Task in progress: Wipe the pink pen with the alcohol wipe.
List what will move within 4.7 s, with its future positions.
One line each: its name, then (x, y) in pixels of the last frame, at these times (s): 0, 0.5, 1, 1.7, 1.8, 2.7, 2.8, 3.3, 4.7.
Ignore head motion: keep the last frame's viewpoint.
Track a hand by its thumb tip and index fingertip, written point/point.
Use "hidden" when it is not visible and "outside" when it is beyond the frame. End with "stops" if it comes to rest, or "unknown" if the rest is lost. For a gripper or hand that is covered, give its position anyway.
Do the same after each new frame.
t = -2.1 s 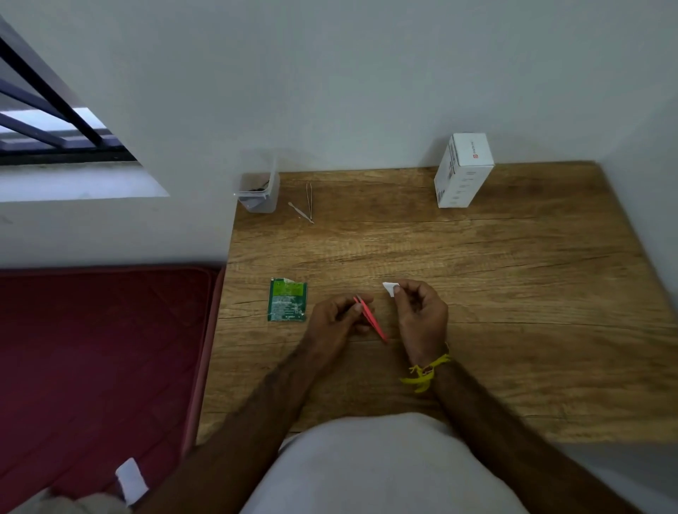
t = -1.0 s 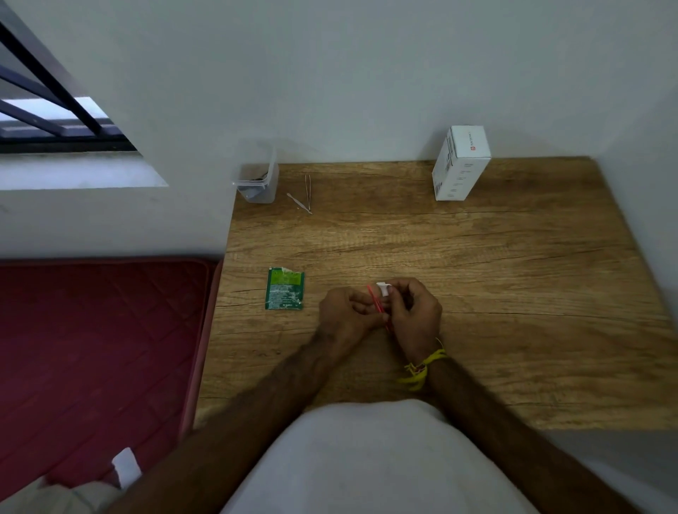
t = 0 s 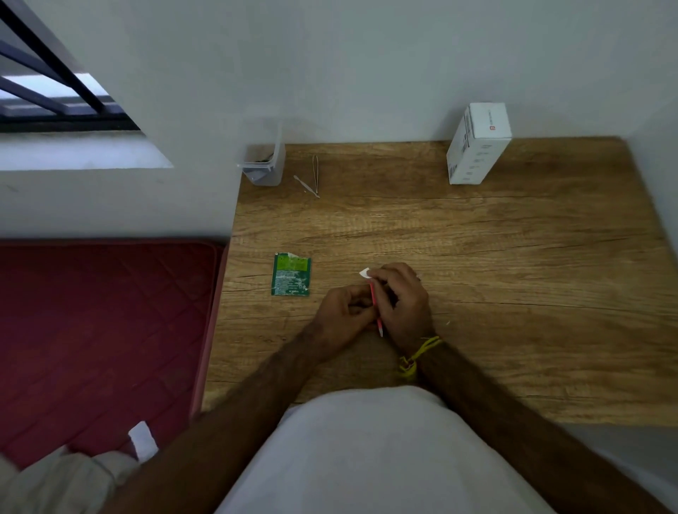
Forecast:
pink pen-like tool: (376, 307) (372, 304) (370, 303) (371, 303) (368, 301) (369, 300) (368, 301) (369, 301) (369, 294)
white alcohol wipe: (367, 273) (371, 276) (371, 276) (370, 276) (367, 278) (372, 281) (367, 287) (367, 290) (369, 302)
left hand: (379, 309)/(386, 295) (371, 302)/(378, 285) (374, 315)/(381, 289) (373, 314)/(380, 286) (372, 314)/(379, 287) (374, 322)/(374, 282) (374, 322)/(375, 282) (373, 320)/(377, 283) (372, 321)/(372, 280)
right hand: (377, 279)/(371, 269) (381, 284)/(375, 274) (378, 285)/(371, 273) (379, 285)/(372, 272) (377, 286)/(370, 273) (379, 291)/(370, 279) (376, 295)/(367, 282) (378, 295)/(368, 284) (382, 307)/(371, 298)

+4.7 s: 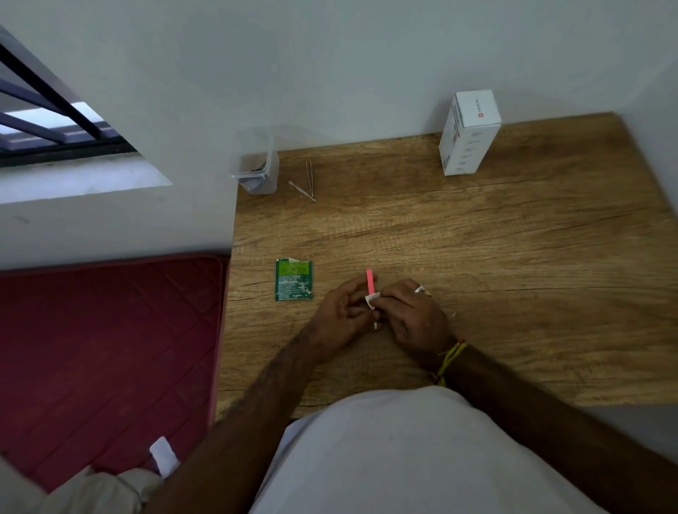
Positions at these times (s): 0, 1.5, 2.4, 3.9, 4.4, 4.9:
pink pen-like tool: (372, 293) (371, 295) (377, 298) (379, 305) stops
white alcohol wipe: (372, 300) (376, 320) (388, 272) (375, 282) (377, 284) (378, 287)
left hand: (377, 319)/(374, 278) (372, 292)/(373, 278) (379, 299)/(386, 289) (378, 302)/(385, 292) (378, 303)/(382, 287) (378, 303)/(383, 287)
right hand: (386, 304)/(374, 296) (387, 321)/(376, 315) (402, 279)/(394, 270) (389, 287)/(377, 278) (391, 289)/(379, 277) (390, 292)/(377, 283)

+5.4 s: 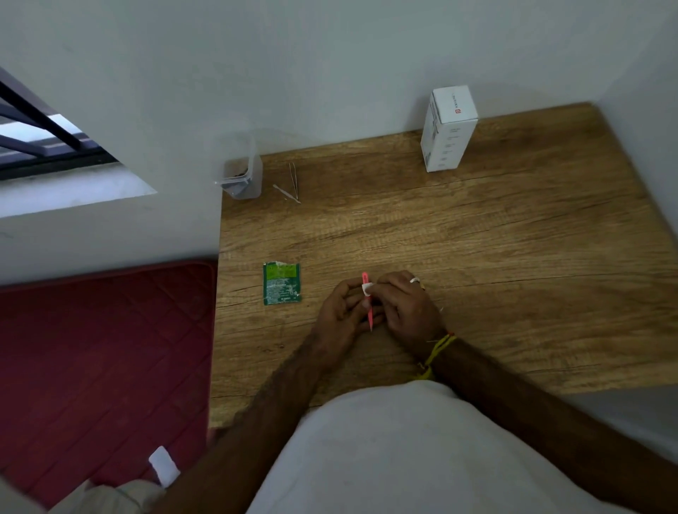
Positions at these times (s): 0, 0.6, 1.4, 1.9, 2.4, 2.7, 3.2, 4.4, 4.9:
white alcohol wipe: (367, 288) (369, 295) (369, 305) (367, 315) (369, 318) (385, 291) (385, 293) (388, 302) (385, 304)
left hand: (367, 302)/(370, 284) (367, 304)/(371, 284) (363, 292)/(370, 287) (363, 291)/(367, 285) (359, 288)/(363, 282) (363, 291)/(363, 283) (362, 289)/(367, 283) (365, 293)/(363, 285) (368, 292)/(365, 287)
right hand: (380, 292)/(367, 283) (383, 300)/(369, 290) (382, 310)/(368, 300) (378, 318)/(368, 311) (381, 323)/(369, 316) (397, 296)/(389, 290) (394, 289)/(389, 284) (395, 304)/(390, 301) (387, 305)/(386, 302)

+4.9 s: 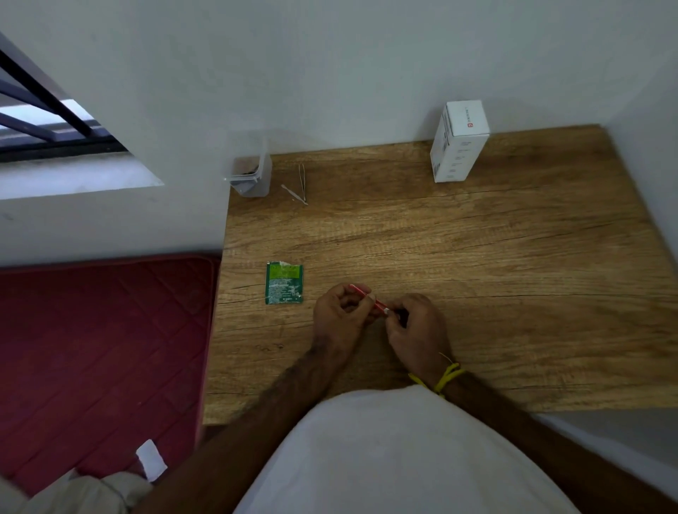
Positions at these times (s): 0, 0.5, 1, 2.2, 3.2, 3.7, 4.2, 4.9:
pink pen-like tool: (370, 299) (372, 299) (373, 300) (373, 302) (373, 302) (372, 300) (366, 296) (353, 312)
white alcohol wipe: (387, 311) (386, 309) (383, 308) (392, 315) (382, 308) (381, 306) (402, 292) (381, 281)
left hand: (370, 298)/(368, 293) (367, 294)/(370, 294) (369, 294)/(372, 297) (365, 290)/(367, 292) (366, 289)/(371, 292) (366, 289)/(369, 295) (357, 285)/(362, 291) (357, 310)/(348, 293)
right hand: (388, 312)/(387, 309) (386, 305)/(384, 303) (384, 303)/(382, 299) (390, 311)/(388, 310) (383, 309)/(386, 310) (386, 312)/(389, 312) (406, 289)/(409, 290) (383, 273)/(389, 278)

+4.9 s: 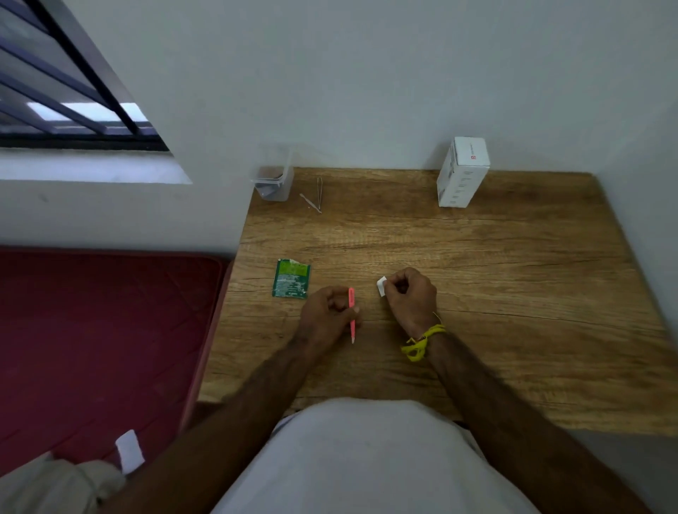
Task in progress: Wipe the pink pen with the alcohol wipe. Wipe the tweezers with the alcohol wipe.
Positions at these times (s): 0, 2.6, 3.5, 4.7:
pink pen-like tool: (352, 314) (271, 177) stops
white alcohol wipe: (381, 286) (347, 217) (370, 267) (359, 270)
metal tweezers: (320, 194) hidden (355, 290) (359, 292)
left hand: (356, 310)/(349, 294) (319, 196)/(317, 198) (358, 303)/(352, 285) (359, 310)/(357, 290)
right hand: (384, 280)/(389, 284) (351, 215)/(353, 217) (376, 272)/(374, 267) (366, 276)/(362, 273)

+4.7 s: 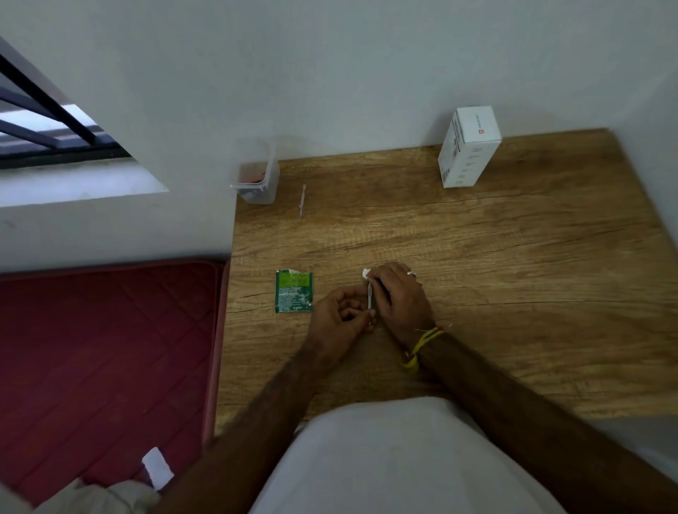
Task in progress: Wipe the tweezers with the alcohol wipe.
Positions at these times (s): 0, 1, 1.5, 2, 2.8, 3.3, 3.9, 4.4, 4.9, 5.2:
white alcohol wipe: (367, 273) (367, 285) (366, 290) (366, 296) (368, 304) (368, 312) (367, 317) (378, 274) stops
left hand: (371, 317)/(367, 295) (374, 319)/(363, 294) (375, 320)/(363, 287) (374, 320)/(362, 288) (376, 327)/(363, 288) (358, 289)/(366, 288) (373, 297)/(369, 295) (370, 305)/(376, 301) (383, 315)/(378, 296) (385, 315)/(377, 296)
right hand: (374, 279)/(369, 276) (376, 292)/(369, 288) (376, 296)/(368, 291) (378, 301)/(368, 294) (380, 309)/(368, 301) (380, 317)/(368, 308) (377, 323)/(370, 317) (387, 280)/(383, 278) stops

